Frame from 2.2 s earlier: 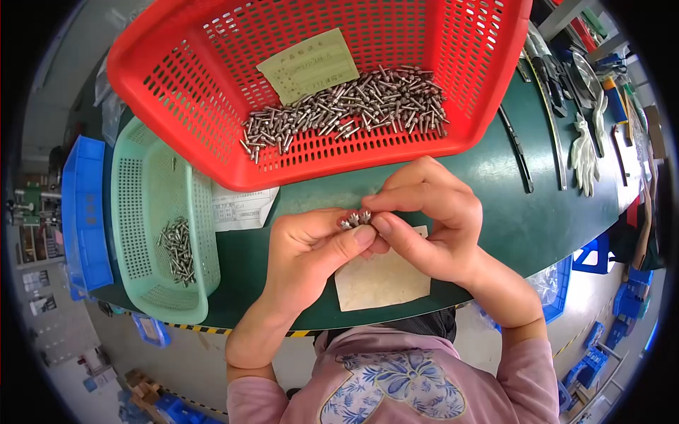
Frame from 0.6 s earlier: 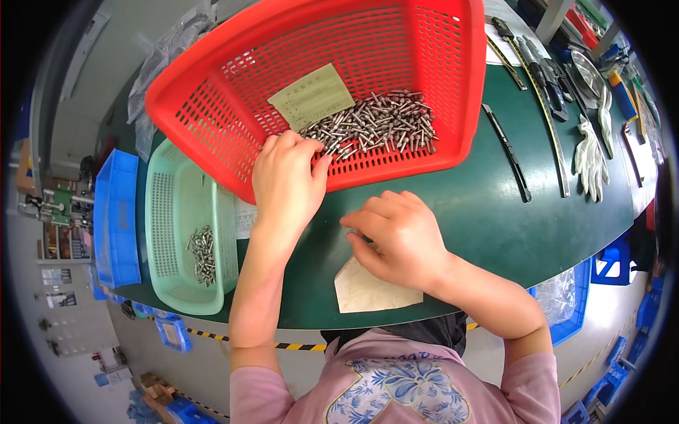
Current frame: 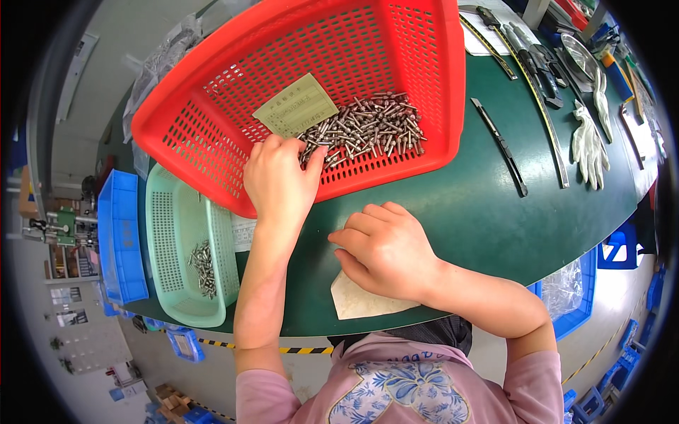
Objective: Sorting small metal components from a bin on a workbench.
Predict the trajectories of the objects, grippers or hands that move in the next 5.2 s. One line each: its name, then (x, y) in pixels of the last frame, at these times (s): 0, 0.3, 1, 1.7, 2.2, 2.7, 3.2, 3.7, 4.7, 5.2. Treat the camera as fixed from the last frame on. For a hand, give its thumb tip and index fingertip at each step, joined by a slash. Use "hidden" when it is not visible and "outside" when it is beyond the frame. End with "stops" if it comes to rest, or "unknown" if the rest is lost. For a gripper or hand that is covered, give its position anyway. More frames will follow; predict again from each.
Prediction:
bunch of small metal pins: hidden hidden (340, 216) (349, 211) (354, 204) (351, 214) (340, 229) (351, 246) (354, 243) (357, 241)
left hand: (313, 150)/(299, 150) (314, 149)/(304, 154) (332, 209)/(332, 205) (310, 175)/(308, 168) (333, 209)/(336, 203) (328, 222)/(321, 202) (345, 235)/(344, 218) (340, 240)/(348, 237) (344, 240)/(352, 239) (322, 233)/(336, 233)

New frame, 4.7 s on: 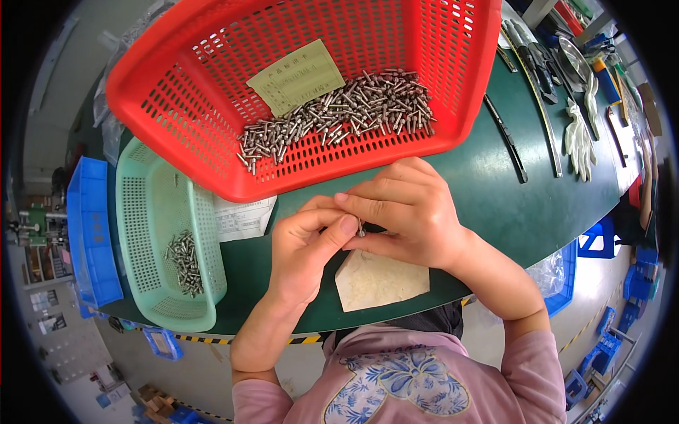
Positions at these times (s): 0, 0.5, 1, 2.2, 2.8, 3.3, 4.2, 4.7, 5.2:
bunch of small metal pins: (361, 228) (365, 225) (364, 262) (366, 261) (363, 253) (364, 245) stops
left hand: (349, 225)/(357, 223) (326, 217)/(341, 217) (366, 262)/(367, 244) (368, 255)/(372, 241) (323, 248)/(344, 224) (355, 255)/(365, 227) (370, 256)/(376, 243) (370, 256)/(376, 237) (370, 256)/(374, 235)
right hand: (358, 240)/(344, 203) (357, 238)/(355, 204) (354, 285)/(337, 248) (353, 287)/(336, 244) (357, 272)/(343, 236) (359, 248)/(344, 221) (360, 242)/(345, 208) (360, 241)/(346, 201) (359, 238)/(346, 202)

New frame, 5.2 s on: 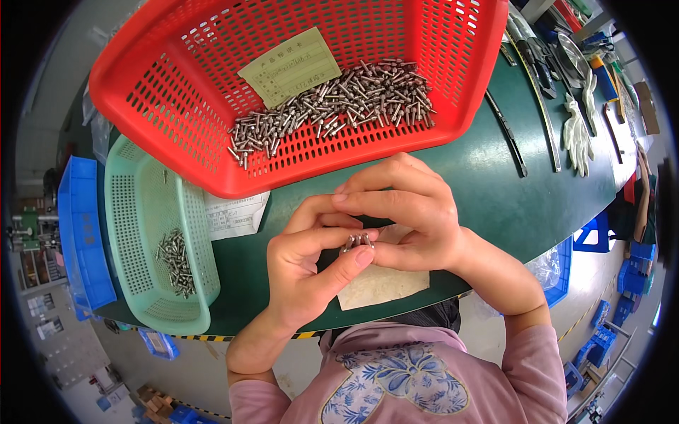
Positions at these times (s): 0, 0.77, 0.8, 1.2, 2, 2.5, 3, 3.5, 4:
bunch of small metal pins: (356, 242) (379, 264) (379, 264) (383, 261) hidden hidden hidden hidden hidden
bunch of small metal pins: hidden hidden hidden hidden hidden hidden hidden (337, 163) (343, 192)
left hand: (369, 253)/(373, 231) (366, 245)/(381, 237) (367, 245)/(381, 237) (369, 243)/(384, 233) (177, 251)/(160, 239) (317, 114)/(309, 95) (322, 113)/(320, 107) (326, 166)/(325, 161) (327, 199)/(323, 185)
right hand: (356, 235)/(343, 198) (358, 229)/(349, 173) (358, 230)/(348, 173) (361, 231)/(350, 175) (354, 227)/(351, 208) (336, 243)/(320, 214) (335, 245)/(322, 223) (359, 179)/(363, 162) (360, 200)/(364, 189)

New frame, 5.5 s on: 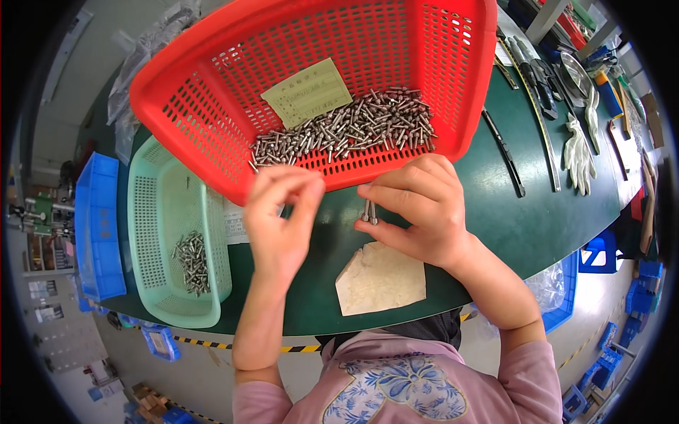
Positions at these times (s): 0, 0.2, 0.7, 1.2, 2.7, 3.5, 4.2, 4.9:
bunch of small metal pins: (369, 212) (363, 221) (358, 223) (357, 216) (366, 214) (372, 222) (370, 232) (372, 254)
left hand: (319, 185)/(317, 176) (306, 149)/(297, 137) (319, 135)/(311, 128) (327, 134)/(324, 134) (350, 203)/(368, 207) (355, 209)/(376, 222) (337, 225)/(348, 206) (381, 265)/(377, 243)
right hand: (367, 224)/(368, 194) (364, 231)/(363, 202) (360, 235)/(360, 204) (355, 227)/(356, 197) (361, 226)/(360, 194) (360, 235)/(356, 198) (357, 250)/(362, 214) (358, 282)/(350, 240)

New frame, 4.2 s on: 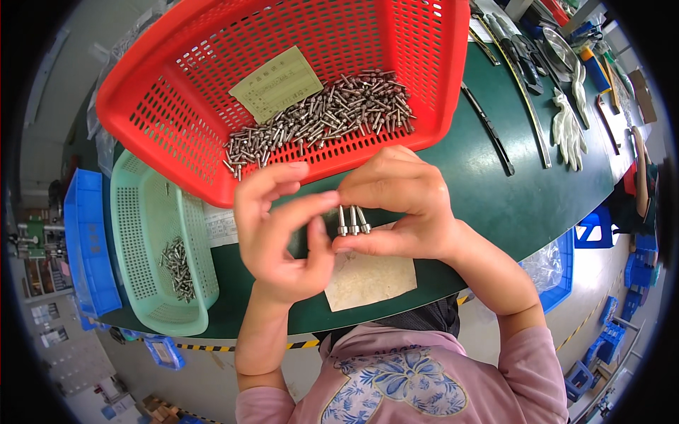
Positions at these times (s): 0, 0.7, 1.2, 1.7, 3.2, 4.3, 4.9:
bunch of small metal pins: (353, 222) (357, 245) (357, 246) hidden (353, 236) (353, 238) (354, 243)
left hand: (319, 217)/(328, 197) (367, 256)/(361, 232) (367, 252)/(359, 230) unknown
right hand: (342, 242)/(343, 203) (345, 274)/(332, 231) (344, 275)/(328, 230) unknown

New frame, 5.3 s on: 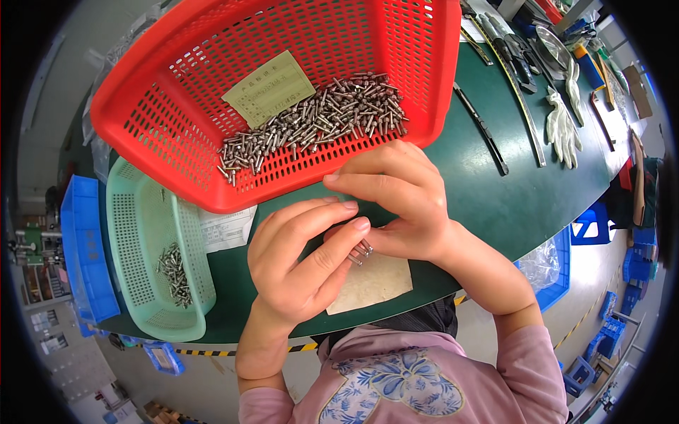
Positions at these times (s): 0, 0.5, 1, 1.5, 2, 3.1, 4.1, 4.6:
bunch of small metal pins: (360, 252) (363, 252) (370, 247) (168, 279) hidden hidden hidden hidden
small metal pin: hidden hidden hidden hidden hidden hidden (325, 193) (331, 210)
left hand: (344, 246)/(365, 219) (344, 240)/(363, 218) (353, 231)/(367, 213) (170, 281)/(161, 274) (263, 184)/(253, 170) (279, 126)/(279, 124) (317, 188)/(310, 188) (320, 205)/(320, 198)
right hand: (348, 220)/(336, 182) (348, 219)/(334, 186) (352, 213)/(336, 178) (347, 221)/(333, 200) (329, 249)/(322, 237) (327, 252)/(322, 245) (335, 203)/(337, 187) (327, 223)/(333, 210)

